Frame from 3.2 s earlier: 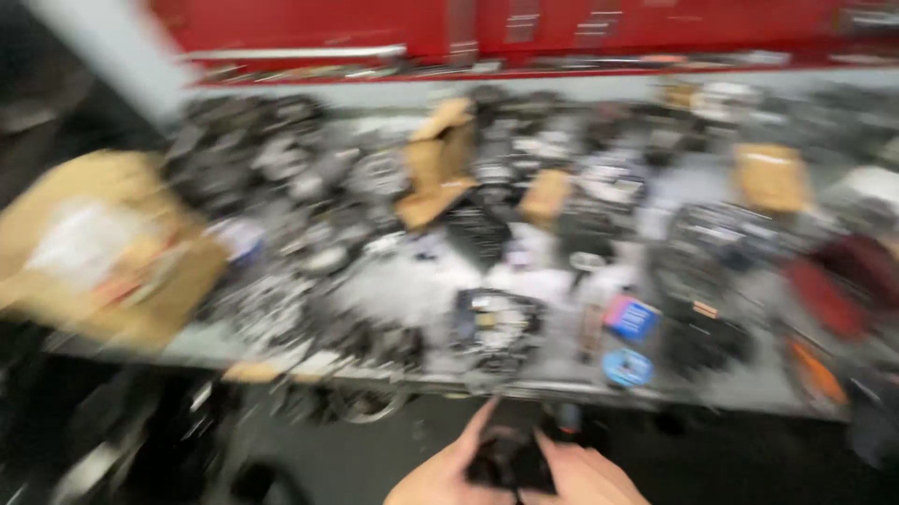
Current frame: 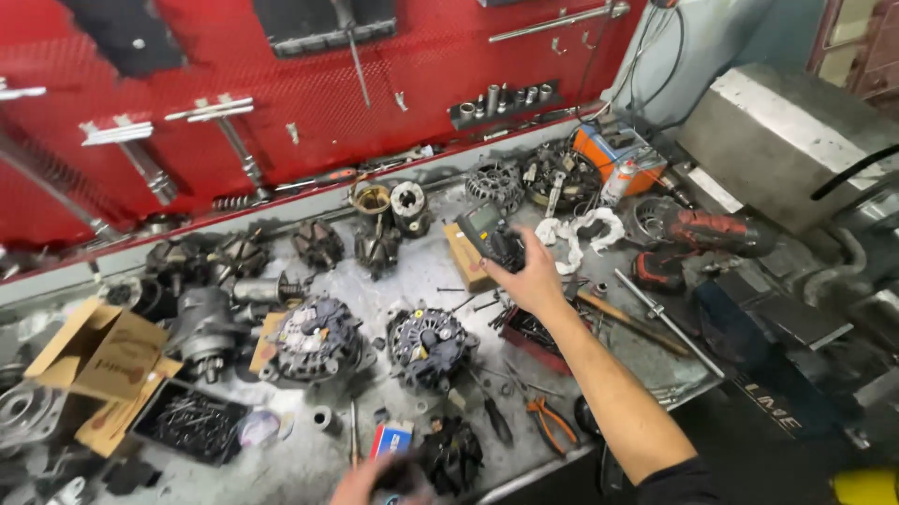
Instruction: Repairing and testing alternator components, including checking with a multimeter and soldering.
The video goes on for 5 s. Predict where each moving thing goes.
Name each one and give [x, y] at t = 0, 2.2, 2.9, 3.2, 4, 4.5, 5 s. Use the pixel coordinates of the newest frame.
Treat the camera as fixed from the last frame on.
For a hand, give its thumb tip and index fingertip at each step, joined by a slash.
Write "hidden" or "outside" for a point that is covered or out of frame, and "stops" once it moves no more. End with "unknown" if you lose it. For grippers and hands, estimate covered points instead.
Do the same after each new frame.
grey digital multimeter: [493, 237] outside outside outside outside outside outside
red test probe: hidden [663, 317] [631, 479] outside outside outside outside
black test probe: hidden hidden hidden outside outside [476, 483] [488, 461]
black alternator rotor with copper slip rings: [449, 453] [449, 453] [449, 453] [449, 453] [449, 453] [449, 453] [469, 452]
left hand: outside/[403, 477] outside outside outside outside outside outside
right hand: [484, 268]/[511, 233] [659, 349]/[640, 309] [625, 489]/[615, 497] outside outside [448, 504]/[463, 488] [465, 465]/[478, 422]

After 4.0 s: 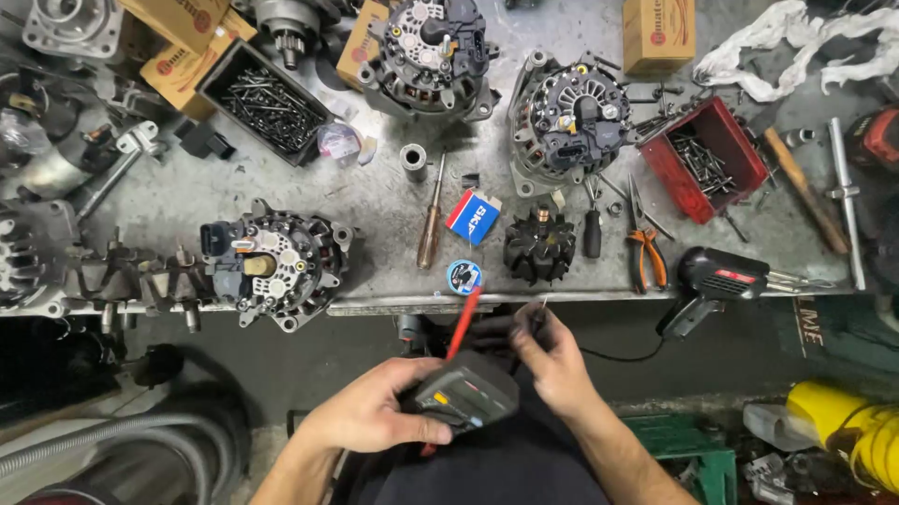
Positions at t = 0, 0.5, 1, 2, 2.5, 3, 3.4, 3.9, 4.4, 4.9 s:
grey digital multimeter: [461, 397] [517, 349] [471, 343] [491, 329] [537, 316] [547, 297] stops
red test probe: [464, 323] [510, 295] [452, 296] [472, 289] [545, 259] [573, 246] stops
black test probe: [534, 323] [580, 279] [597, 264] [625, 238] [646, 238] [625, 236] stops
black alternator rotor with copper slip rings: [539, 245] [539, 245] [571, 249] [582, 254] [573, 254] stops
left hand: [451, 433]/[470, 381] [511, 390]/[522, 341] [473, 373]/[476, 332] [493, 357]/[490, 319] [528, 335]/[536, 297] [536, 312]/[548, 295] [535, 310]/[543, 293] stops
right hand: [511, 330]/[510, 331] [545, 287]/[562, 279] [566, 258]/[595, 223] [596, 277]/[607, 228] [653, 228]/[645, 227] [619, 240]/[618, 226] stops

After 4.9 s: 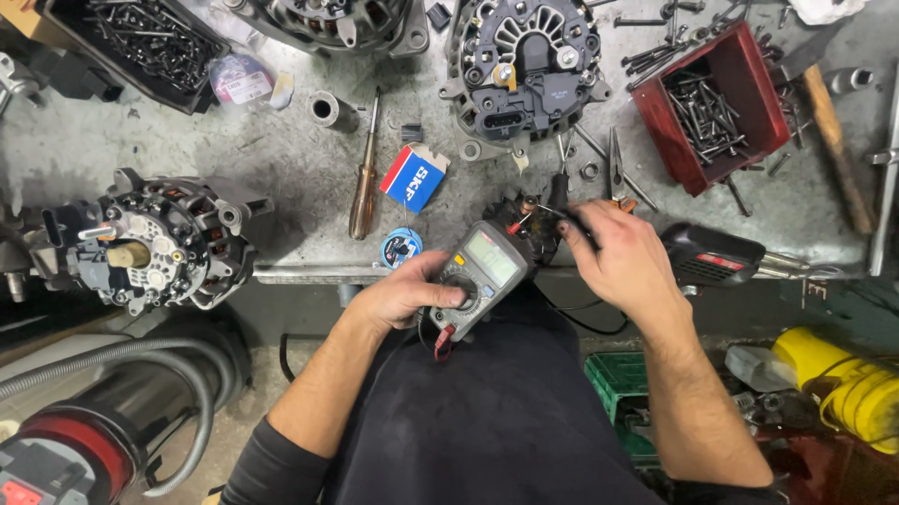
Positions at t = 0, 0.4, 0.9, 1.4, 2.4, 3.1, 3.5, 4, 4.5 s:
grey digital multimeter: [478, 279] [475, 278] [475, 276] [472, 271] [470, 268] [470, 273] [472, 270] [475, 271] [468, 264]
right hand: [565, 228]/[571, 210] [578, 214]/[581, 200] [576, 228]/[576, 217] [561, 245]/[564, 231] [562, 246]/[580, 241] [564, 228]/[580, 222] [567, 230]/[582, 222] [566, 229]/[584, 222] [560, 225]/[571, 215]

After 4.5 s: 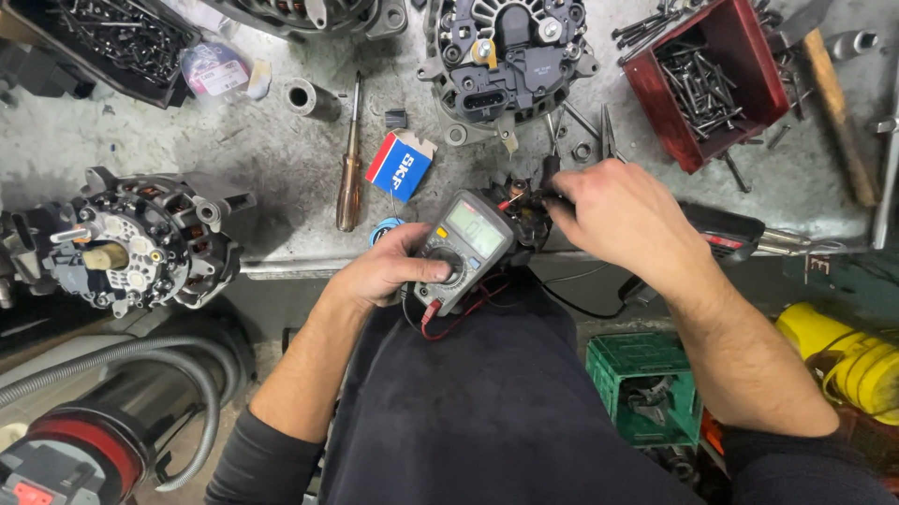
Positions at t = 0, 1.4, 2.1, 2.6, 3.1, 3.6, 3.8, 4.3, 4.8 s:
red test probe: [504, 205] [509, 204] [506, 202] [491, 186] [504, 202] [510, 206] [507, 206] stops
black test probe: [558, 198] [526, 219] [552, 249] [572, 272] [551, 294] [553, 293] [551, 298] [550, 295] [556, 293]
right hand: [552, 210]/[563, 198] [526, 241]/[543, 234] [523, 242]/[541, 239] [551, 271]/[565, 263] [542, 294]/[550, 278] stops

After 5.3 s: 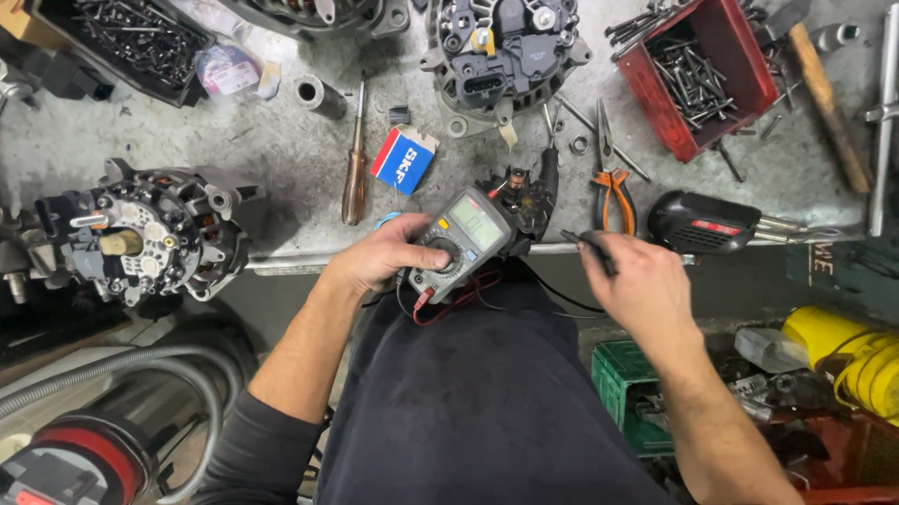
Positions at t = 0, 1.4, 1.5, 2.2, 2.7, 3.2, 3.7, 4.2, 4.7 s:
grey digital multimeter: [458, 244] [354, 206] [386, 236] [473, 258] [463, 245] [461, 244] [451, 243] [314, 181] [227, 123]
red test probe: [493, 194] [321, 175] [367, 188] [502, 204] [502, 196] [500, 196] [491, 191] [411, 169] [326, 145]
black test probe: [593, 250] [591, 241] [574, 254] [575, 285] [580, 260] [584, 245] [529, 301] [496, 262] [416, 237]
left hand: [443, 262]/[460, 238] [358, 221]/[354, 203] [380, 253]/[378, 227] [464, 280]/[478, 247] [450, 265]/[467, 236] [450, 262]/[466, 232] [437, 265]/[452, 232] [319, 206]/[310, 181] [240, 134]/[196, 121]
right hand: [582, 252]/[592, 240] [578, 247]/[589, 224] [565, 266]/[574, 241] [565, 288]/[577, 264] [571, 266]/[584, 245] [573, 248]/[580, 224] [529, 307]/[534, 283] [464, 284]/[477, 236] [377, 276]/[388, 216]

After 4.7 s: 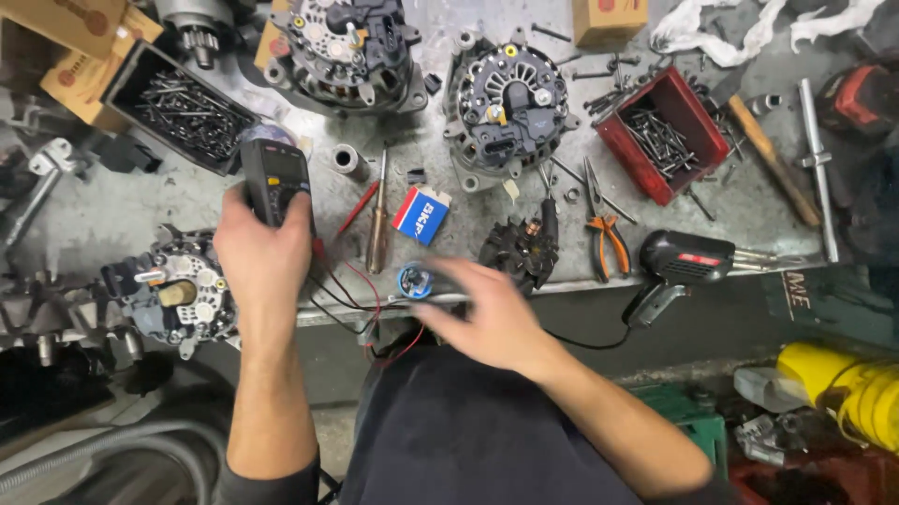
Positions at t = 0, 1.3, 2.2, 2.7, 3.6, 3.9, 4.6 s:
grey digital multimeter: [279, 189] [315, 220] stops
black test probe: [438, 285] [373, 234] stops
black alternator rotor with copper slip rings: [518, 254] [517, 264] [446, 390] [413, 355] [429, 475] [410, 488] [416, 504]
black-handled screwdriver: [549, 210] [549, 210] [549, 210] [544, 202] outside outside outside
left hand: [302, 196]/[262, 187] [541, 296]/[504, 224] [398, 320]/[473, 339] [332, 342]/[404, 323] [322, 487]/[421, 427] [291, 497]/[409, 445] outside/[407, 472]
right hand: [424, 311]/[431, 258] [569, 260]/[583, 231] [456, 429]/[440, 354] [520, 246]/[558, 230] outside/[556, 503] outside outside

